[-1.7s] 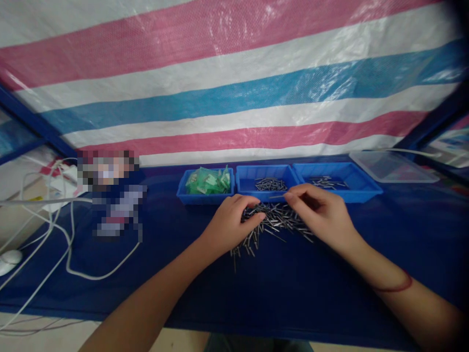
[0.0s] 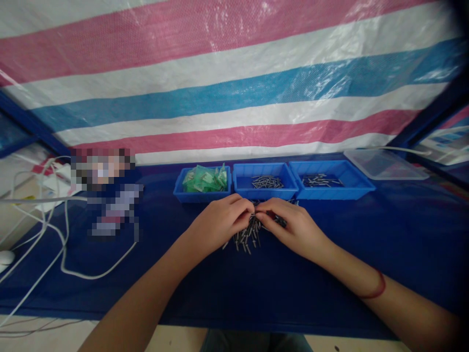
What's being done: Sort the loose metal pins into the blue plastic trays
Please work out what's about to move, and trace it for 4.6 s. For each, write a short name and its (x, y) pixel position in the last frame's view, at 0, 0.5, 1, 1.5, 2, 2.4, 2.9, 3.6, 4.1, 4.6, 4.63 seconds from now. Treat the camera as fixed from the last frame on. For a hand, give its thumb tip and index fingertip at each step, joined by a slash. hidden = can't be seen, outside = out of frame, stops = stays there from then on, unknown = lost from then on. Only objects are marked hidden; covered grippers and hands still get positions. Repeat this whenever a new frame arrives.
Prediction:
metal pin: (254, 214) (258, 206) (263, 204) (309, 170) hidden hidden hidden hidden hidden hidden hidden
left hand: (250, 216)/(253, 217) (257, 208)/(259, 206) (254, 206)/(256, 205) (250, 214)/(247, 214) (245, 238)/(236, 239) (245, 230)/(235, 236) (257, 218)/(253, 221) (258, 213)/(252, 210) (241, 220)/(237, 224) (245, 222)/(239, 226) (245, 221)/(239, 225)
right hand: (261, 217)/(254, 215) (261, 214)/(258, 217) (266, 209)/(264, 210) (315, 171)/(311, 176) (288, 194)/(285, 198) (269, 213)/(268, 219) (266, 208)/(265, 212) (268, 211)/(267, 217) (317, 173)/(318, 176) (276, 204)/(272, 206) (272, 208)/(267, 209)

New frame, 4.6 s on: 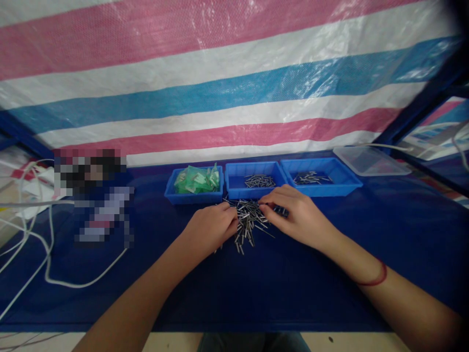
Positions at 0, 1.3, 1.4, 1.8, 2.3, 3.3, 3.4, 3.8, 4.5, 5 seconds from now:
metal pin: hidden hidden hidden hidden hidden (245, 209) (251, 209) (253, 209) (284, 169) hidden
left hand: (237, 222)/(232, 226) (247, 209)/(246, 208) (246, 209)/(246, 209) (250, 215)/(249, 215) (246, 225)/(246, 225) (245, 222)/(251, 210) (248, 219)/(250, 201) (255, 219)/(253, 214) (246, 210)/(248, 207) (250, 223)/(255, 219)
right hand: (264, 208)/(258, 209) (260, 210)/(258, 211) (260, 209)/(258, 209) (262, 208)/(262, 211) (309, 169)/(307, 164) (266, 206)/(261, 208) (261, 210)/(257, 212) (257, 211)/(255, 214) (294, 179)/(291, 183) (296, 177)/(293, 177)

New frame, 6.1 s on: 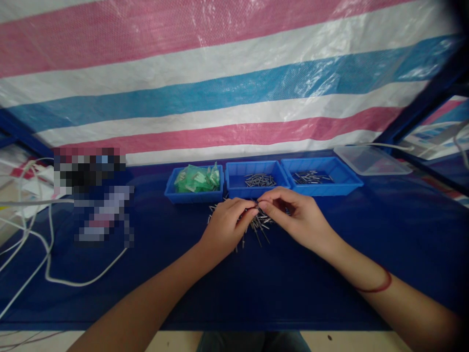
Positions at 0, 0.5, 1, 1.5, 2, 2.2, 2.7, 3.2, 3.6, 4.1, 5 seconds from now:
metal pin: (258, 203) (256, 205) (290, 169) hidden hidden hidden hidden hidden hidden hidden hidden
metal pin: hidden hidden hidden hidden (258, 204) (256, 202) (257, 204) (254, 204) (321, 158) hidden hidden
left hand: (257, 213)/(257, 211) (255, 211)/(251, 211) (254, 213)/(255, 208) (256, 231)/(259, 229) (253, 210)/(253, 211) (252, 209)/(253, 210) (258, 212)/(258, 210) (253, 209)/(251, 206) (256, 220)/(257, 216) (259, 227)/(260, 223) (255, 210)/(256, 208)
right hand: (261, 206)/(260, 207) (261, 207)/(258, 208) (289, 182)/(287, 186) (299, 176)/(296, 178) (271, 203)/(266, 203) (261, 205)/(262, 208) (262, 205)/(262, 209) (262, 208)/(261, 212) (328, 167)/(326, 173) (315, 170)/(313, 173) (263, 203)/(263, 205)

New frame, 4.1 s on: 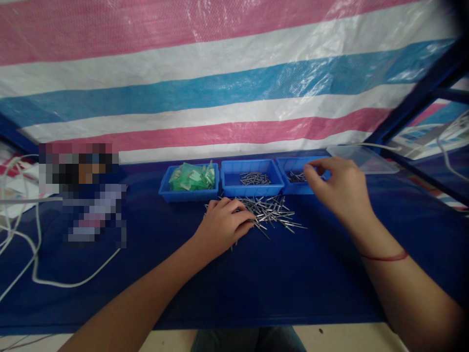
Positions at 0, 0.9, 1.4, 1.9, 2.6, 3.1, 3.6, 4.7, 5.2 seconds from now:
metal pin: hidden (254, 201) (252, 204) (249, 204) (299, 159) hidden hidden hidden hidden
left hand: (253, 225)/(255, 221) (250, 208)/(251, 206) (247, 209)/(247, 207) (248, 207)/(248, 206) (247, 220)/(251, 215) (250, 216)/(246, 217) (247, 206)/(247, 205) (248, 209)/(249, 208) (249, 221)/(253, 216)
right hand: (308, 169)/(306, 172) (258, 201)/(258, 203) (256, 207)/(255, 207) (257, 206)/(252, 206) (303, 168)/(301, 166) (271, 194)/(268, 191) (255, 213)/(250, 216) (257, 205)/(257, 207) (303, 168)/(299, 163)

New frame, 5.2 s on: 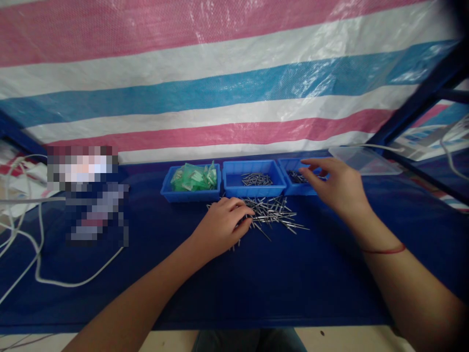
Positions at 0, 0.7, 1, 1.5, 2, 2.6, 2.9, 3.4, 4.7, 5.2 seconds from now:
metal pin: hidden hidden hidden (257, 209) (255, 206) (251, 204) (301, 159) hidden hidden hidden
metal pin: hidden hidden hidden hidden hidden hidden hidden hidden (251, 203) (258, 186)
left hand: (251, 221)/(255, 216) (255, 222)/(253, 222) (252, 212)/(254, 212) (258, 218)/(258, 216) (257, 215)/(258, 215) (254, 212)/(252, 204) (252, 222)/(254, 216) (260, 229)/(256, 228) (252, 209)/(252, 206) (252, 208)/(248, 203)
right hand: (305, 169)/(301, 163) (272, 201)/(263, 200) (257, 219)/(251, 218) (259, 209)/(261, 211) (259, 209)/(257, 207) (261, 206)/(257, 206) (303, 169)/(301, 175) (293, 176)/(287, 179) (262, 207)/(259, 208) (271, 194)/(271, 199)

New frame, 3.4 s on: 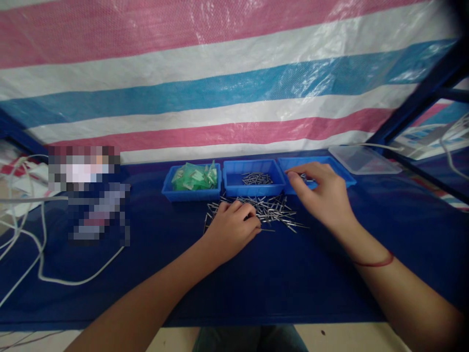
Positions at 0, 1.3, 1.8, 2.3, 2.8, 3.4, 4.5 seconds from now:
metal pin: hidden (251, 202) (258, 185) hidden hidden hidden hidden
left hand: (260, 228)/(256, 227) (252, 207)/(252, 205) (252, 207)/(249, 202) (243, 218)/(249, 213) (251, 220)/(246, 218) (241, 202)/(247, 197) (249, 207)/(250, 198)
right hand: (293, 175)/(287, 178) (262, 206)/(260, 206) (271, 193)/(271, 198) (319, 162)/(320, 168) (282, 183)/(280, 187) (260, 201)/(259, 199) (267, 197)/(264, 200)

